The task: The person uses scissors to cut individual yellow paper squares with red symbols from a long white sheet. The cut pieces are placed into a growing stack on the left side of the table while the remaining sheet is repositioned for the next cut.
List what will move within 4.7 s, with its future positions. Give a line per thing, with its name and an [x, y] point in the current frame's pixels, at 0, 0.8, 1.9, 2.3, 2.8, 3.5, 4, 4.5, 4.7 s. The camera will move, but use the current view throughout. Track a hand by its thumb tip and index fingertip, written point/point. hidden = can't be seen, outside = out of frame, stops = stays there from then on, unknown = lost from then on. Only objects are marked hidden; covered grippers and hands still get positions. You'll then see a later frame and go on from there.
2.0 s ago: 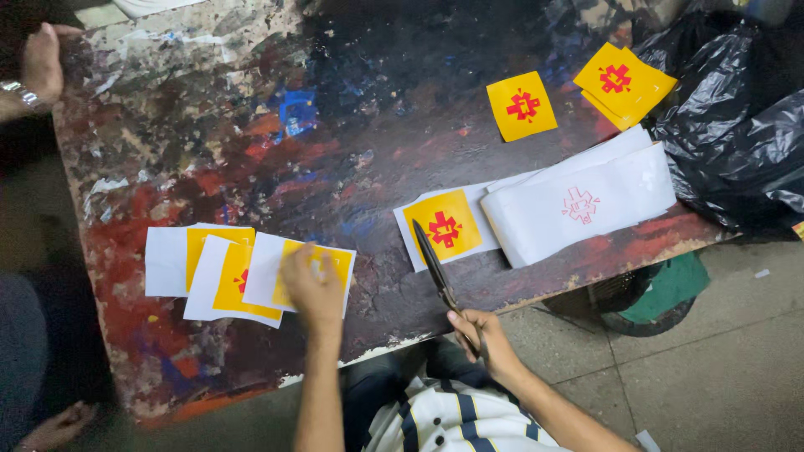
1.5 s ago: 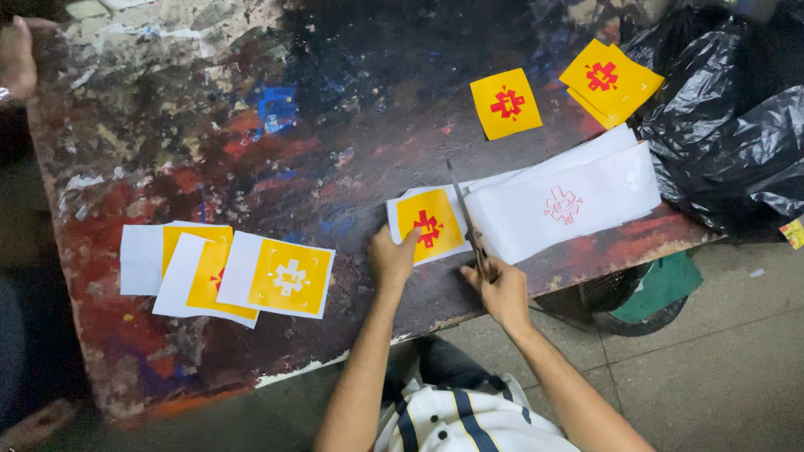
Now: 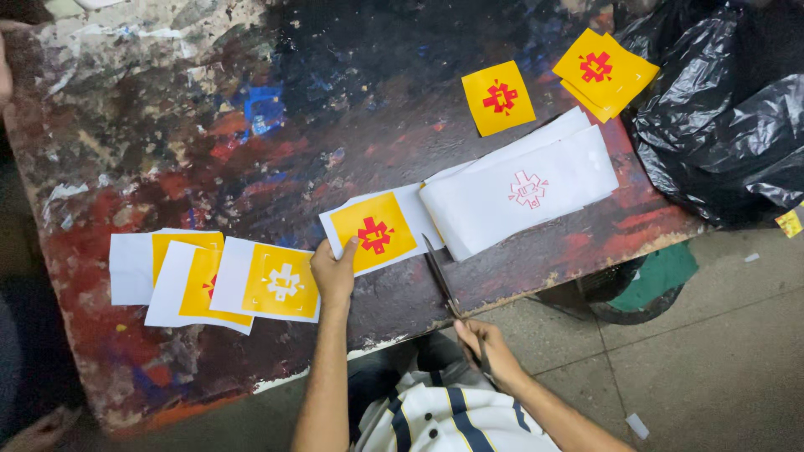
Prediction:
large metal scissors: [452, 305] [437, 282] [427, 257] [431, 273] [490, 217] [466, 189] [590, 180] [767, 168] [506, 275]
long folded white printed sheet: [515, 193] [510, 193] [515, 192] [514, 192] [516, 188] [520, 181] [608, 136] [600, 159] [609, 163]
yellow square with red symbol: [373, 234] [370, 235] [358, 240] [242, 268] [254, 266] stops
yellow square with white symbol: hidden hidden hidden hidden hidden hidden [351, 234] [365, 248] [368, 248]
yellow square with red symbol: hidden hidden hidden hidden hidden hidden [442, 209] [444, 222] [449, 223]
left hand: [354, 240]/[349, 238] [353, 240]/[347, 238] [349, 243]/[341, 241] [331, 240]/[309, 226] [442, 221]/[436, 217] [438, 222]/[434, 216] [328, 253]/[328, 246] [341, 267]/[343, 263] [361, 282]/[366, 276]
right hand: [458, 324]/[467, 349] [438, 298]/[452, 325] [422, 272]/[438, 295] [430, 299]/[447, 316] [464, 248]/[491, 245] [475, 228]/[495, 217] [705, 129]/[724, 132] [710, 175]/[720, 181] [519, 301]/[526, 318]

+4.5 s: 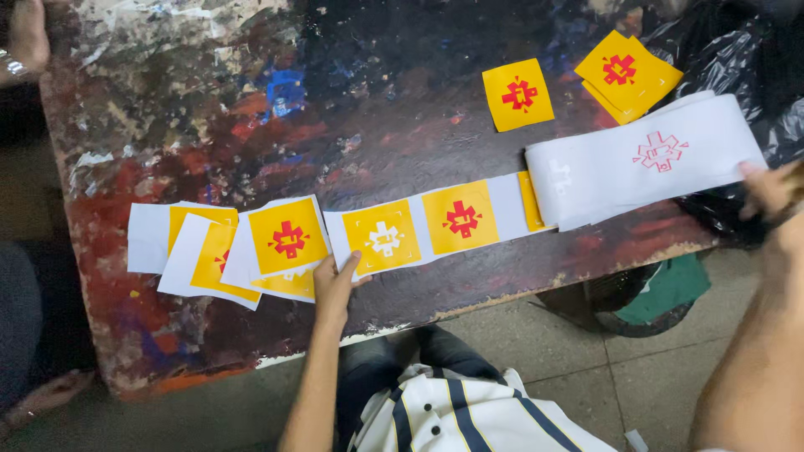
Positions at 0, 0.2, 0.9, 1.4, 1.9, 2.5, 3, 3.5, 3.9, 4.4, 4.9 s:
large metal scissors: [794, 182] [519, 274] [452, 306] [446, 299] [440, 277] [439, 265] [440, 273] [489, 288] [501, 314] [488, 324] [465, 295]
long folded white printed sheet: [622, 164] [631, 169] [636, 166] [639, 166] [634, 163] [632, 168] [631, 169] [631, 169] [634, 169] [579, 185] [578, 182]
yellow square with white symbol: [379, 239] [383, 239] [388, 240] [386, 239] [385, 239] [386, 240] [323, 247] [288, 244] stops
yellow square with red symbol: [460, 218] [465, 220] [465, 220] [465, 220] [465, 220] [465, 220] [465, 220] [465, 220] [465, 221] [413, 231] [410, 229]
left hand: [356, 255]/[357, 252] [374, 272]/[379, 267] [397, 262]/[387, 257] [396, 260]/[388, 256] [394, 261]/[388, 257] [395, 262]/[389, 257] [336, 270]/[332, 267] [436, 255]/[406, 237] [451, 231]/[431, 229] [389, 240]/[371, 244] [383, 240]/[365, 230]
right hand: [735, 187]/[745, 193] [530, 300]/[536, 318] [453, 326]/[459, 348] [444, 316]/[454, 339] [439, 294]/[448, 322] [435, 278]/[444, 304] [438, 287]/[451, 312] [492, 308]/[499, 332] [506, 331]/[514, 355] [499, 338]/[501, 368] [470, 309]/[474, 338]

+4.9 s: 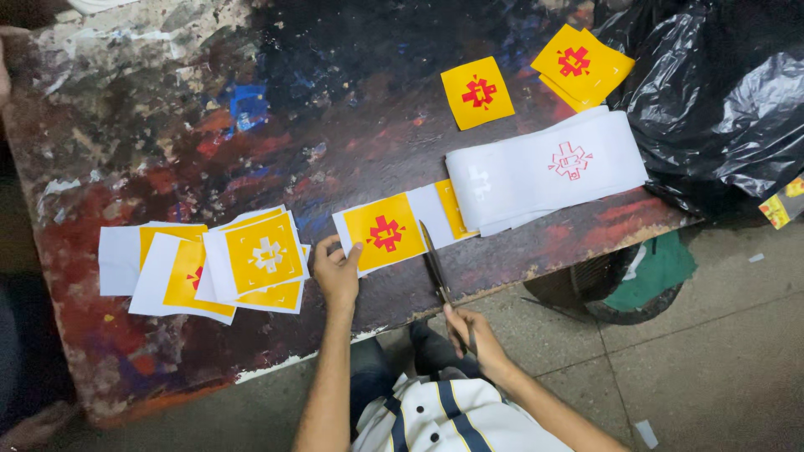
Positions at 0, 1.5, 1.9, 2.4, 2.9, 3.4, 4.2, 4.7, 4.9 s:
large metal scissors: [443, 294] [454, 292] [450, 296] [434, 282] [427, 269] [426, 265] [463, 290] [452, 287] [451, 289]
yellow square with red symbol: [384, 232] [381, 226] [374, 228] [370, 228] [369, 226] [372, 231] [342, 248] [277, 266] [277, 268]
left hand: [359, 246]/[341, 237] [416, 224]/[402, 225] [401, 229]/[396, 236] [398, 229]/[394, 233] [399, 230]/[395, 232] [401, 233]/[397, 235] [315, 266]/[304, 269] [243, 271]/[234, 271] [234, 269]/[219, 263]
right hand: [449, 308]/[456, 336] [460, 305]/[467, 333] [455, 310]/[461, 336] [435, 298]/[447, 323] [425, 286]/[437, 312] [424, 279]/[438, 303] [470, 305]/[482, 330] [457, 302]/[469, 325] [457, 305]/[469, 328]

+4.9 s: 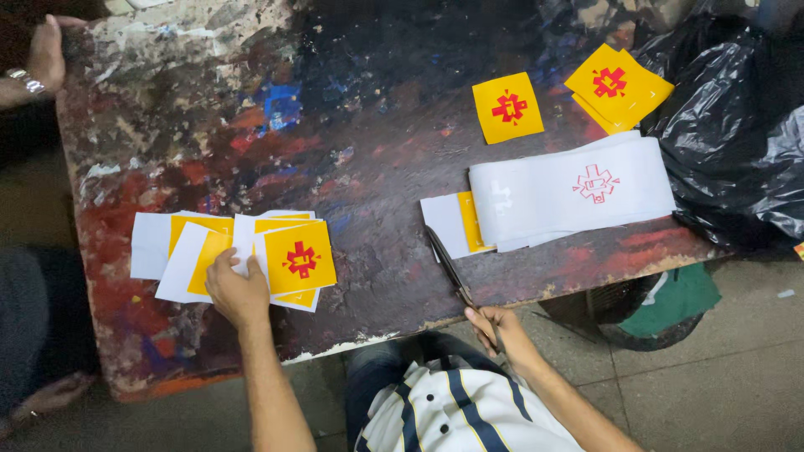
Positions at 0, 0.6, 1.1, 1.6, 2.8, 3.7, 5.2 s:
large metal scissors: [465, 294] [485, 288] [458, 311] [454, 323] [465, 319] [442, 292] [434, 252]
long folded white printed sheet: [564, 192] [567, 190] [461, 208] [464, 205] [653, 182] [643, 179] [647, 173]
left hand: [257, 257]/[243, 250] [453, 224]/[445, 223] [348, 237]/[329, 225] [398, 217]/[389, 191] [442, 204]/[434, 179] [408, 265]/[383, 214] [391, 255]/[394, 225]
right hand: [470, 310]/[481, 334] [487, 306]/[495, 329] [463, 332]/[478, 351] [461, 348]/[483, 364] [471, 343]/[491, 360] [440, 306]/[444, 330] [432, 264]/[438, 293]

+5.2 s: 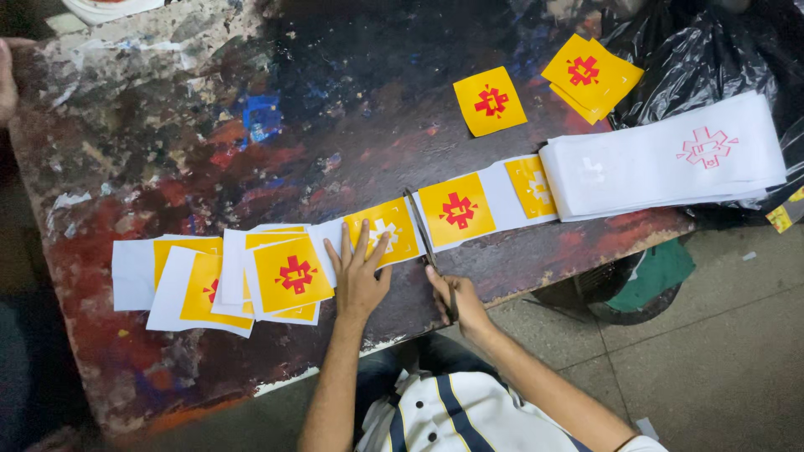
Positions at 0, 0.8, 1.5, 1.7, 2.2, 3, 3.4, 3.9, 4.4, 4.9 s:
large metal scissors: [431, 259] [431, 265] [499, 302] [516, 308] [501, 320] [457, 282] [456, 285] [450, 264] [447, 259] [450, 265]
long folded white printed sheet: [634, 164] [643, 168] [643, 168] [642, 163] [614, 173] [582, 182] [580, 182] [580, 183] [577, 182] [583, 186]
yellow square with white symbol: [378, 235] [368, 232] [308, 244] stops
yellow square with red symbol: [456, 210] [456, 210] [456, 210] [465, 208] [423, 222] [400, 232] [399, 233] [399, 233] [399, 233] [377, 235]
left hand: [388, 265]/[388, 235] [360, 263]/[373, 233] [422, 249]/[386, 219] [456, 225]/[408, 196] [403, 233]/[391, 233] [376, 248]/[356, 234] [376, 248]/[355, 235] [376, 249]/[355, 235] [376, 250]/[356, 235] [352, 251]/[332, 241]
right hand: [430, 271]/[439, 299] [432, 282]/[444, 306] [504, 322]/[513, 345] [522, 328]/[530, 352] [508, 336]/[517, 364] [460, 297]/[466, 326] [453, 300]/[466, 325] [448, 280]/[458, 305] [443, 274]/[455, 298] [448, 281]/[460, 304]

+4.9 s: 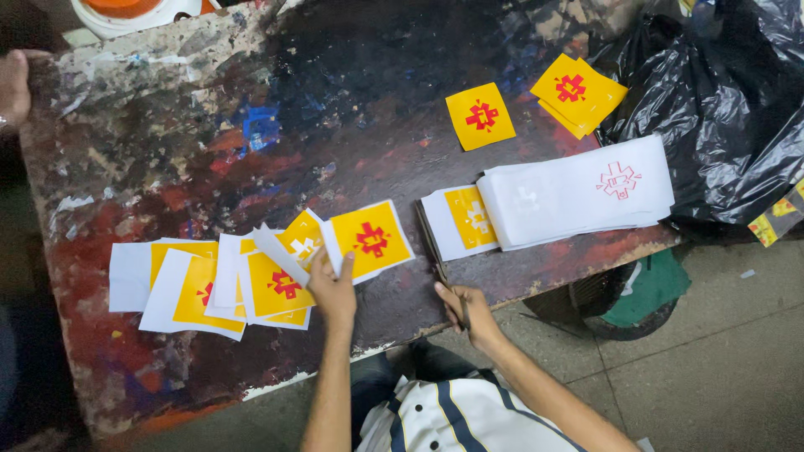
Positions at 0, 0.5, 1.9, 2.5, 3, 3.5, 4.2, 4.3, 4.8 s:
large metal scissors: [441, 270] [456, 300] [451, 334] [449, 343] [447, 335] [450, 326] [458, 333] [459, 332] [462, 328]
long folded white printed sheet: [565, 195] [565, 195] [492, 211] [490, 213] [606, 156] [478, 207] [541, 164] [630, 138] [626, 167]
yellow square with red symbol: [369, 240] [265, 250] stops
left hand: [345, 256]/[326, 245] [261, 262]/[216, 255] [400, 220]/[380, 194] [439, 222]/[401, 193] [509, 203]/[499, 172] [395, 237]/[371, 210] [553, 138]/[499, 85] [608, 117]/[575, 80] [376, 245]/[346, 216]
right hand: [439, 285]/[451, 309] [459, 316]/[472, 338] [459, 358]/[481, 375] [455, 363]/[479, 377] [453, 354]/[477, 368] [456, 347]/[476, 363] [466, 356]/[486, 372] [467, 353]/[487, 370] [474, 349]/[488, 369]

